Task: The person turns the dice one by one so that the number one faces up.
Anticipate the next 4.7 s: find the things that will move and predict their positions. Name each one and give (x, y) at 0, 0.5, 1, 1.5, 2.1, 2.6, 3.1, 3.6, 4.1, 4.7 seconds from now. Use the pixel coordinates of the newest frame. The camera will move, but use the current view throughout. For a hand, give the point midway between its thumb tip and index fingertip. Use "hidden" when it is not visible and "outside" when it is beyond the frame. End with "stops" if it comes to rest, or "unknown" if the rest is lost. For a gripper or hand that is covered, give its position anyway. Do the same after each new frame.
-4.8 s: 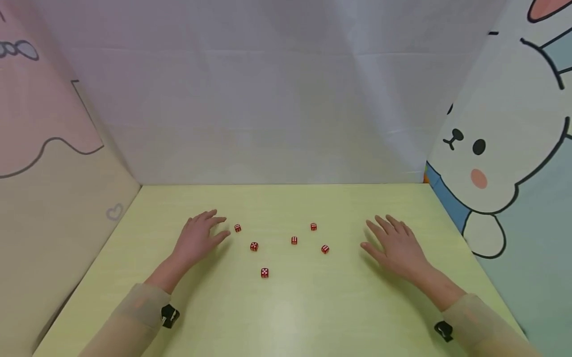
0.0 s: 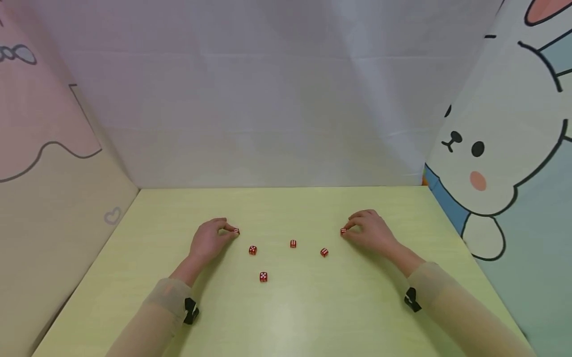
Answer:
small red die with white pips: (343, 232) (347, 235) (347, 236) (347, 237) (347, 237) (347, 237) (347, 236) (347, 231) (348, 218) (341, 226)
right hand: (343, 233) (347, 237) (350, 236) (350, 236) (347, 236) (346, 237) (346, 238) (348, 231) (348, 219) (342, 227)

